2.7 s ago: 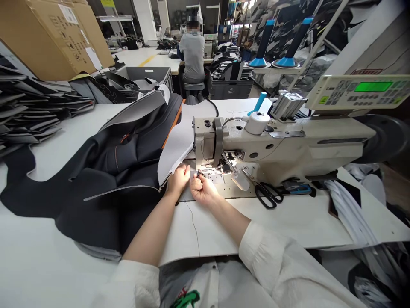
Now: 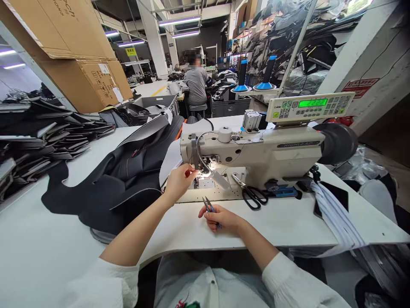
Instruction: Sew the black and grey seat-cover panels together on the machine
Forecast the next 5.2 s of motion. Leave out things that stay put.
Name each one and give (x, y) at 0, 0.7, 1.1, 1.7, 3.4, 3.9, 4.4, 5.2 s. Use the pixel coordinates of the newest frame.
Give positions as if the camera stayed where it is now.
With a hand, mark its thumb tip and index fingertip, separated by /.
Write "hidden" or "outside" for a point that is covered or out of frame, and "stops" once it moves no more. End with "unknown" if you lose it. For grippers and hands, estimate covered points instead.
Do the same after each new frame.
blue-handled thread snips: (210, 208) (210, 209) (204, 213) (198, 189) (197, 226) (196, 228) stops
black sewing thread: (197, 171) (171, 197) (171, 167) (176, 164) (192, 167) (195, 169) (188, 184) (177, 176)
left hand: (196, 172)/(194, 174) (155, 196)/(166, 200) (166, 168)/(171, 169) (172, 166)/(163, 177) (191, 166)/(193, 170) (198, 165)/(198, 169) (186, 184)/(186, 196) (174, 176)/(170, 187)
right hand: (204, 215)/(202, 217) (203, 217)/(200, 220) (199, 214)/(194, 216) (194, 191)/(194, 177) (193, 227)/(183, 228) stops

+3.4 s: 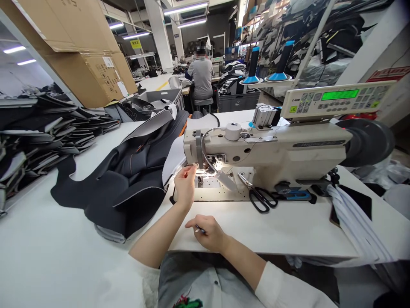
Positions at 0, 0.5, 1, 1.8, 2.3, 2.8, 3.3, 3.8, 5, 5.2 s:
blue-handled thread snips: (200, 229) (199, 231) (199, 233) (199, 234) (208, 220) (213, 189) (212, 215) (217, 218) (213, 216) (212, 214)
black sewing thread: (196, 166) (200, 169) (191, 185) (180, 176) (177, 215) (191, 220) (206, 225) (203, 201) (197, 201) (198, 199)
left hand: (195, 166)/(197, 169) (202, 164)/(202, 169) (190, 184)/(190, 197) (176, 176)/(173, 187) (172, 219)/(164, 235) unknown
right hand: (196, 230)/(185, 230) (194, 230)/(186, 234) (196, 232)/(185, 232) (194, 230)/(185, 232) (200, 214)/(193, 214) (202, 185)/(196, 183) (207, 211)/(200, 214) (208, 213)/(206, 220) (205, 212)/(203, 219) (205, 209)/(203, 217)

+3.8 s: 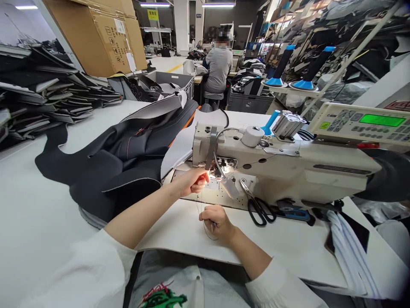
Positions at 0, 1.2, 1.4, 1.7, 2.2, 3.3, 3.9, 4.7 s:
blue-handled thread snips: (213, 225) (209, 222) (209, 220) (209, 221) (208, 221) (208, 220) (208, 220) (199, 218)
left hand: (210, 167)/(205, 181) (201, 168)/(196, 184) (199, 167)/(197, 183) (208, 165)/(199, 182) (211, 167)/(198, 182) (210, 166)/(198, 179) (205, 168)/(198, 185) (210, 171)/(201, 187)
right hand: (204, 218)/(201, 225) (201, 216)/(197, 223) (202, 213)/(198, 221) (201, 216)/(198, 224) (201, 216)/(198, 224) (201, 215)/(197, 223) (202, 216)/(197, 223) (197, 215)/(194, 220)

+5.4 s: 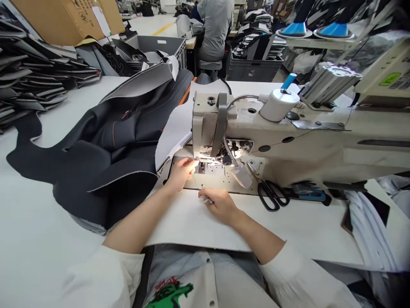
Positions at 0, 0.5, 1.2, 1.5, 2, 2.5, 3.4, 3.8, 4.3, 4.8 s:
blue-handled thread snips: (206, 199) (208, 216) (213, 220) (217, 220) (242, 212) (211, 205) (197, 197) (202, 196) (203, 194) (204, 190)
black sewing thread: (197, 183) (204, 197) (206, 199) (208, 199) (218, 195) (204, 182) (198, 163) stops
left hand: (202, 160)/(195, 166) (198, 196)/(209, 191) (206, 191)/(212, 191) (211, 187)/(217, 189) (204, 191)/(209, 192) (200, 181)/(202, 183) (195, 163)/(196, 165) stops
right hand: (208, 199)/(200, 199) (210, 211)/(204, 215) (214, 215)/(207, 218) (216, 217)/(209, 220) (239, 209)/(229, 201) (212, 192)/(200, 202) (202, 197)/(202, 196) (203, 194)/(203, 194) (204, 194)/(203, 192) (206, 189)/(200, 185)

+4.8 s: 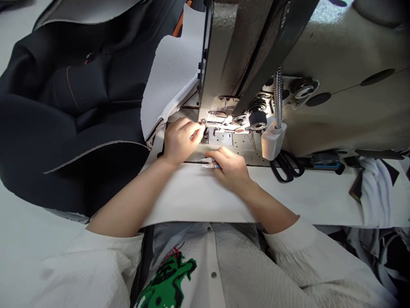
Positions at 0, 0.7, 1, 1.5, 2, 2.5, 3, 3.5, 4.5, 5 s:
blue-handled thread snips: (211, 163) (211, 163) (211, 163) (211, 162) (212, 154) (208, 148) (223, 169) (224, 165) stops
black sewing thread: (205, 127) (205, 128) (205, 128) (206, 129) (206, 127) (207, 127) (219, 147) (208, 139) (204, 128) (205, 128)
left hand: (200, 126)/(199, 132) (199, 126)/(197, 134) (199, 126)/(197, 134) (201, 129)/(200, 135) (203, 125)/(200, 131) (204, 125)/(203, 127) (210, 153)/(220, 149) (202, 140)/(207, 143) (200, 129)/(202, 134) (201, 129)/(205, 132)
right hand: (214, 162)/(206, 158) (216, 162)/(205, 156) (216, 162)/(205, 156) (216, 162)/(205, 156) (218, 157)/(208, 139) (218, 153)/(208, 131) (227, 167)/(212, 153) (227, 165)/(213, 153) (224, 161)/(209, 152) (228, 162)/(212, 154)

